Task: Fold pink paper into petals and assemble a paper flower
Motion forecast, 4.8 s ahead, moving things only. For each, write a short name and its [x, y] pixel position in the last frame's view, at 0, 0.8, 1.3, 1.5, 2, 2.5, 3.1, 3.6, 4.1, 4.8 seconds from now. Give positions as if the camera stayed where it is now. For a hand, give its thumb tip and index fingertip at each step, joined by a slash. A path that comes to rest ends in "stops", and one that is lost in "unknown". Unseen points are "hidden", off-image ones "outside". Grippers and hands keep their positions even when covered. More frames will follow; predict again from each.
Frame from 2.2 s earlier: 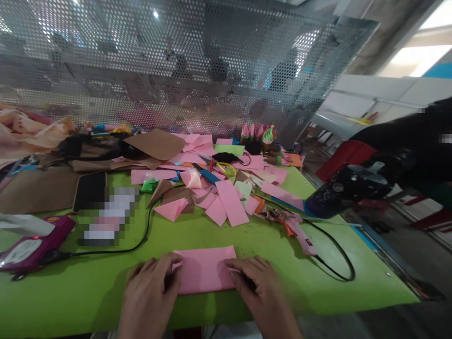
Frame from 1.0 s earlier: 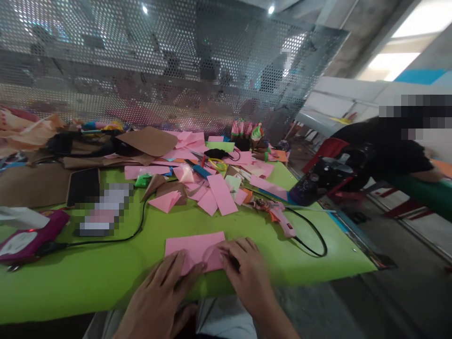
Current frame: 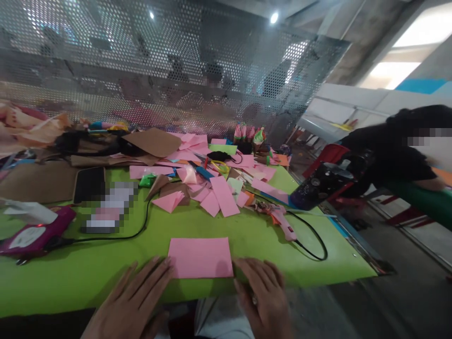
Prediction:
pink square sheet of paper: [201, 258] [204, 259] [204, 245] [201, 249] [203, 270] [209, 259] [215, 271] [213, 260] [210, 201] [209, 214]
left hand: [159, 301]/[178, 271] [175, 261]/[175, 229] [177, 258]/[170, 226] [183, 247]/[179, 230] [184, 246]/[188, 243] [190, 263]/[196, 251] [177, 264]/[186, 255] [209, 240]/[203, 252] [210, 191]/[206, 197] [210, 198]/[205, 212]
right hand: [239, 279]/[232, 258] [226, 256]/[227, 251] [226, 271]/[216, 274] [215, 285]/[203, 289] [223, 246]/[228, 219] [230, 231]/[231, 228] [241, 242]/[240, 241] [234, 226]/[233, 226] unknown

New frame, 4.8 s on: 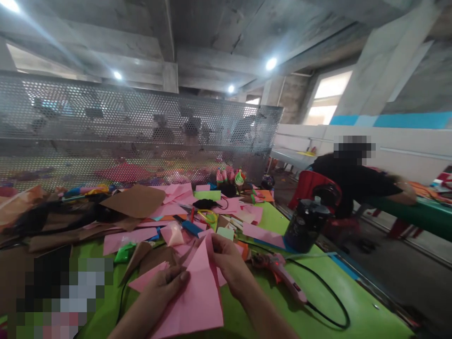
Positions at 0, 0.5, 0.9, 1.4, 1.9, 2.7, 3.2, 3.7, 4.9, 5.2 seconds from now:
pink square sheet of paper: [194, 294] [193, 293] [192, 291] [194, 292] [194, 293] [199, 293] [194, 275] [182, 256] [186, 260] [189, 262]
left hand: [194, 269]/[191, 288] [195, 273]/[186, 290] [190, 268]/[192, 279] [191, 271]/[189, 282] [190, 272]/[182, 287] [194, 281]/[184, 298] [188, 268]/[181, 285] [175, 254]/[171, 269] [174, 257]/[171, 272] [174, 260]/[174, 273]
right hand: [197, 253]/[201, 249] [211, 238]/[205, 241] [198, 252]/[202, 251] [199, 250]/[203, 250] [204, 240]/[210, 251] [206, 237]/[213, 249] [200, 242]/[208, 257] [204, 241]/[204, 245] [193, 253]/[195, 260] [194, 251]/[191, 261]

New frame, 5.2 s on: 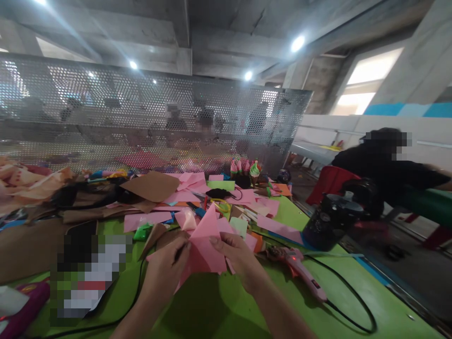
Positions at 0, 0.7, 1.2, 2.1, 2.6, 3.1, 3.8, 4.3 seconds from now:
left hand: [190, 244]/[190, 256] [187, 241]/[193, 239] [189, 240]/[189, 252] [190, 245]/[195, 248] [186, 245]/[191, 246] [191, 250]/[198, 241] [190, 244]/[189, 239] [183, 249]/[188, 239]
right hand: [211, 236]/[206, 247] [204, 244]/[196, 247] [215, 237]/[216, 237] [204, 241]/[200, 248] [201, 244]/[200, 251] [200, 245]/[200, 249] [197, 247]/[200, 256] [195, 253]/[194, 257]

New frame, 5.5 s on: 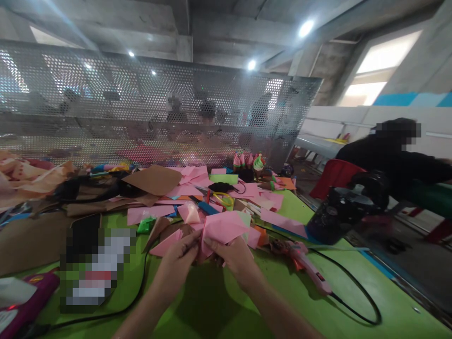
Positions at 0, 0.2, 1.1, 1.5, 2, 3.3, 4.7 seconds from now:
pink square sheet of paper: [215, 233] [215, 233] [211, 244] [211, 245] [211, 243] [212, 237] [214, 234]
left hand: [201, 244]/[210, 230] [202, 244]/[210, 230] [195, 238]/[202, 235] [194, 240]/[197, 244] [194, 240]/[197, 242] [201, 249]/[205, 231] [208, 249]/[207, 229]

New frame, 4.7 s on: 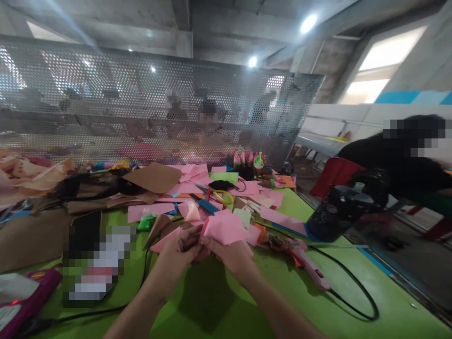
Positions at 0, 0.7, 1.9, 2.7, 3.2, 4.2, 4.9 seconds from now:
pink square sheet of paper: [215, 232] [211, 233] [212, 236] [212, 237] [213, 237] [207, 247] [208, 247]
left hand: [209, 246]/[207, 226] [200, 244]/[199, 223] [197, 241]/[198, 227] [194, 238]/[196, 230] [194, 236]/[194, 228] [202, 241]/[207, 243] [200, 240]/[203, 249]

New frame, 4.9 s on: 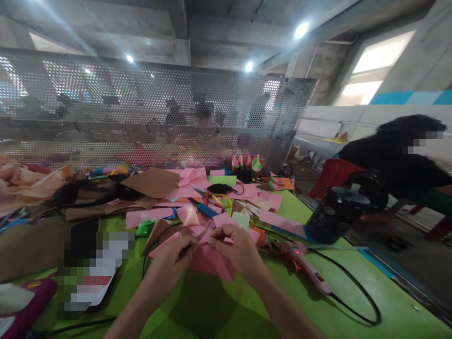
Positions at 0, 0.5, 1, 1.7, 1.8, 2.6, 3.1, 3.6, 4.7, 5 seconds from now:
left hand: [198, 245]/[201, 255] [201, 248]/[206, 253] [199, 249]/[205, 254] [203, 250]/[209, 254] [200, 244]/[203, 254] [199, 238]/[200, 239] [204, 241]/[208, 248] [205, 241]/[209, 244] [202, 239]/[207, 240] [194, 233]/[196, 231]
right hand: [208, 241]/[208, 243] [208, 243]/[206, 246] [210, 236]/[207, 244] [207, 242]/[207, 245] [210, 235]/[207, 236] [220, 239]/[215, 238] [215, 237]/[212, 241] [212, 238]/[207, 241] [207, 242]/[199, 238] [208, 244]/[197, 232]

